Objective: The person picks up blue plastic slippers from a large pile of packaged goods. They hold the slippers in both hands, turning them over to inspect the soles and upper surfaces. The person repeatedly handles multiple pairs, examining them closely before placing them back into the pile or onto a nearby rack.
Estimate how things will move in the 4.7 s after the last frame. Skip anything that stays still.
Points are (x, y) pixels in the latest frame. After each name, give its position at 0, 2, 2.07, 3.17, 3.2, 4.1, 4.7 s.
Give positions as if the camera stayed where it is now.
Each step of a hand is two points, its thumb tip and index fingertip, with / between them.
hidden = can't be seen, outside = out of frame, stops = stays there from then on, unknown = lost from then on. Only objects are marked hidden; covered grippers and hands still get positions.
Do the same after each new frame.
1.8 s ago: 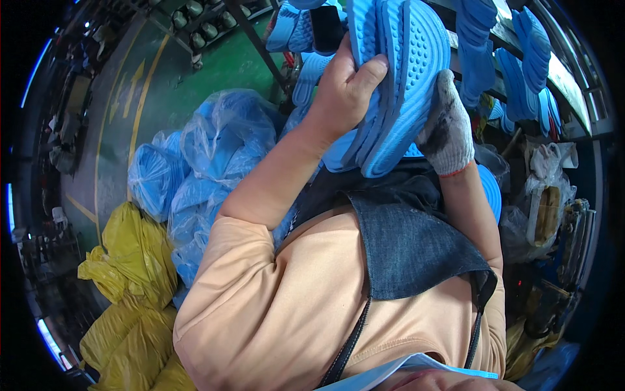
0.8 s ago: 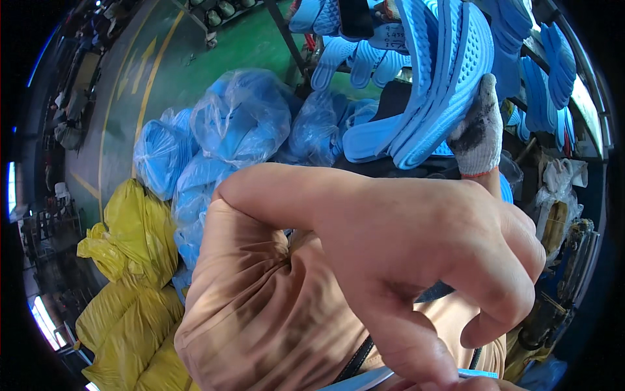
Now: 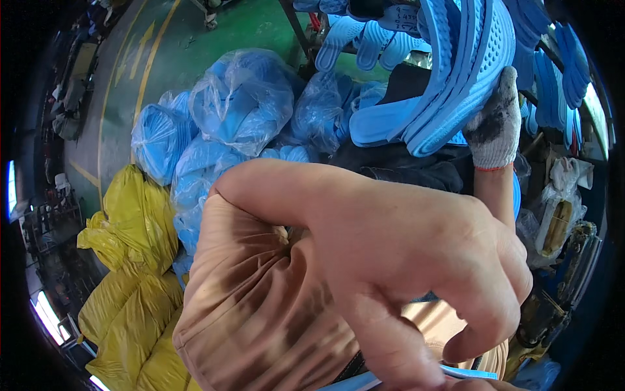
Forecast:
thick stack of blue insoles: (469, 73) (481, 105) (479, 103) (477, 116) (476, 118) (474, 115) (478, 111)
left hand: outside/(443, 345) (462, 94)/(466, 74) (459, 95)/(463, 75) (460, 78)/(468, 74) (460, 76)/(468, 74) (456, 55)/(472, 62) (470, 65)/(479, 62)
right hand: (510, 77)/(482, 52) (521, 123)/(487, 105) (517, 121)/(484, 108) (517, 112)/(492, 98) (517, 111)/(493, 99) (530, 119)/(508, 92) (517, 114)/(497, 100)

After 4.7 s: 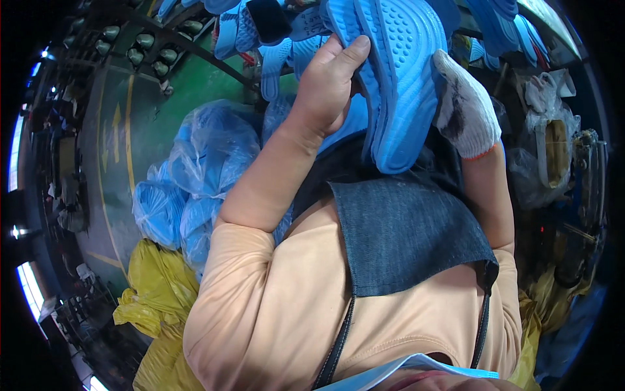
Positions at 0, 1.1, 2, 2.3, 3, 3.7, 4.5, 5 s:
thick stack of blue insoles: (398, 78) (405, 60) (412, 49) (409, 53) (405, 60) (386, 64) hidden hidden
pair of blue insoles: hidden hidden hidden hidden (187, 161) (280, 90) (272, 83) (277, 84)
left hand: (362, 39)/(377, 30) (212, 207)/(212, 207) (236, 233)/(227, 238) (243, 233)/(233, 236) (182, 178)/(180, 153) (240, 84)/(296, 55) (238, 87)/(288, 54) (245, 84)/(295, 51)
right hand: (442, 59)/(417, 56) (410, 30)/(380, 35) (428, 33)/(393, 36) (426, 37)/(390, 42) (440, 38)/(405, 45) (424, 46)/(389, 46) unknown

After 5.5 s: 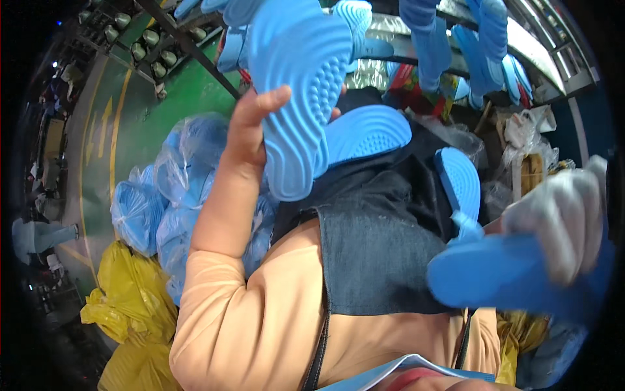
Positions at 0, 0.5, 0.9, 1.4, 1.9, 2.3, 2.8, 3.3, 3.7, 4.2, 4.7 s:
thick stack of blue insoles: (522, 274) (521, 169) (493, 151) (469, 146) (467, 154) (479, 151) (479, 153) (462, 157) (454, 148) (467, 145) (492, 159)
pair of blue insoles: (296, 93) (309, 109) (319, 116) (321, 119) (349, 151) (305, 125) (328, 140) (328, 139) (302, 103) (301, 102) (270, 103)
small stack of blue insoles: (361, 135) (361, 135) (361, 135) (361, 135) (361, 135) (346, 112) (381, 120) (349, 141) stops
left hand: (284, 88)/(319, 70) (303, 98)/(328, 88) (310, 98)/(335, 97) (313, 106)/(324, 104) (358, 155)/(356, 133) (297, 90)/(322, 96) (324, 113)/(335, 120) (326, 135)/(328, 127) (294, 104)/(308, 94) (285, 74)/(316, 81) (251, 81)/(284, 82)
right hand: (606, 226)/(603, 236) (547, 143)/(531, 118) (518, 140)/(502, 125) (500, 137)/(484, 123) (504, 145)/(489, 127) (506, 150)/(492, 134) (503, 150)/(492, 137) (499, 149)/(486, 131) (497, 145)/(486, 128) (504, 143)/(496, 136) (524, 163)/(515, 143)

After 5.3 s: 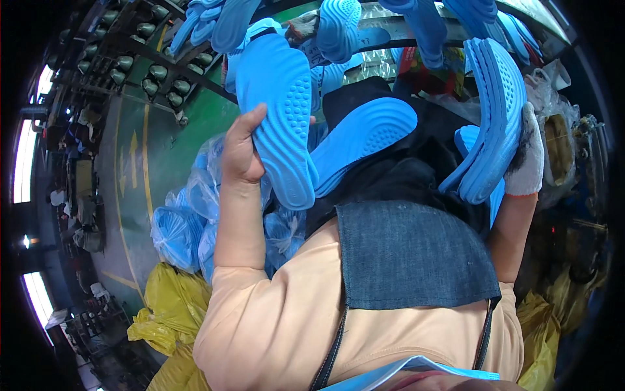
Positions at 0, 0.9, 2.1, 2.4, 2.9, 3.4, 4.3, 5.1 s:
thick stack of blue insoles: (493, 122) (494, 120) (490, 110) (486, 103) (484, 100) (492, 107) (498, 111) (482, 123)
pair of blue insoles: (280, 117) (300, 120) (288, 114) (282, 110) (274, 109) (255, 124) (265, 122) (276, 114)
left hand: (257, 105)/(291, 100) (281, 101)/(307, 97) (263, 95)/(295, 88) (259, 95)/(288, 80) (249, 95)/(280, 79) (232, 111)/(260, 100) (240, 106)/(278, 98) (254, 96)/(285, 94)
right hand: (527, 109)/(506, 93) (528, 107)/(511, 91) (528, 98)/(505, 83) (521, 89)/(499, 77) (521, 85)/(497, 71) (527, 97)/(502, 84) (532, 104)/(515, 88) (522, 106)/(508, 92)

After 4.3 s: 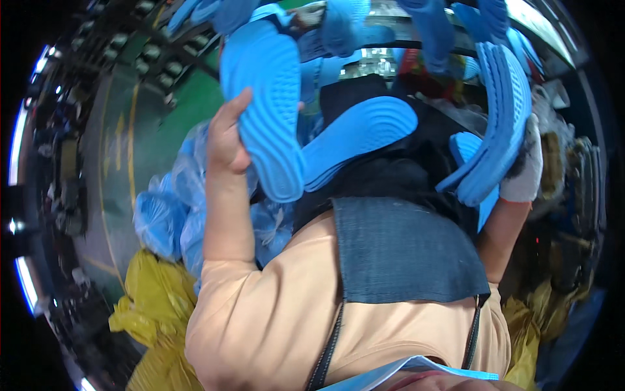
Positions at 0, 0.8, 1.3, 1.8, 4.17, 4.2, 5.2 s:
thick stack of blue insoles: (498, 125) (489, 138) (499, 141) (484, 132) (528, 157) (528, 158) (424, 145)
pair of blue insoles: (266, 109) (278, 102) (290, 94) (328, 89) (343, 127) (347, 128) (273, 115)
small stack of blue insoles: (357, 135) (357, 135) (357, 135) (357, 135) (393, 120) (396, 121) (303, 85)
left hand: (242, 90)/(282, 86) (257, 81)/(289, 82) (271, 84)/(294, 76) (328, 84)/(337, 72) (355, 127)/(350, 112) (361, 129)/(354, 113) (239, 87)/(286, 59)
right hand: (532, 124)/(518, 106) (523, 124)/(511, 109) (530, 124)/(512, 101) (522, 131)/(512, 117) (539, 176)/(551, 153) (538, 177)/(550, 153) (445, 133)/(438, 105)

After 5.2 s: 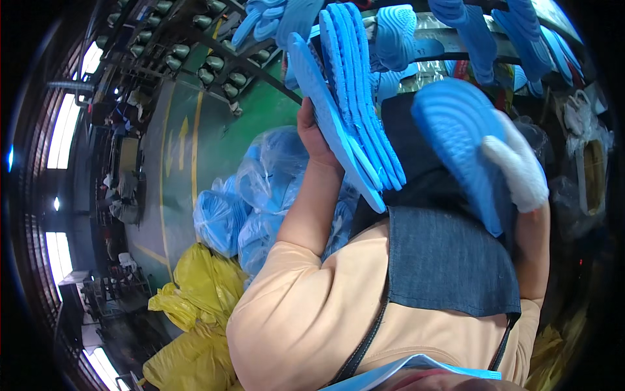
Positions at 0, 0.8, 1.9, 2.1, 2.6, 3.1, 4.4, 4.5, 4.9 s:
thick stack of blue insoles: (467, 152) (439, 181) (439, 181) (439, 181) (439, 181) (437, 175) (417, 138) (435, 140) (539, 195)
pair of blue insoles: (334, 125) (345, 119) (316, 130) (323, 135) (313, 128) (361, 146) (268, 119) (274, 112) (364, 87)
small stack of blue insoles: (359, 98) (388, 94) (410, 117) (415, 115) (458, 94) (512, 127) (492, 222) (491, 219) (508, 233)
left hand: (302, 99)/(343, 74) (313, 108)/(341, 82) (280, 117)/(330, 85) (297, 111)/(329, 115) (270, 128)/(316, 94) (355, 150)/(362, 142) (237, 139)/(253, 88) (243, 135)/(263, 80) (313, 115)/(358, 44)
right hand: (489, 140)/(482, 114) (396, 104)/(412, 67) (442, 79)/(428, 84) (445, 79)/(433, 84) (481, 73)/(465, 58) (523, 100)/(511, 68) (502, 231)/(508, 211) (499, 233)/(508, 212) (505, 209)/(532, 146)

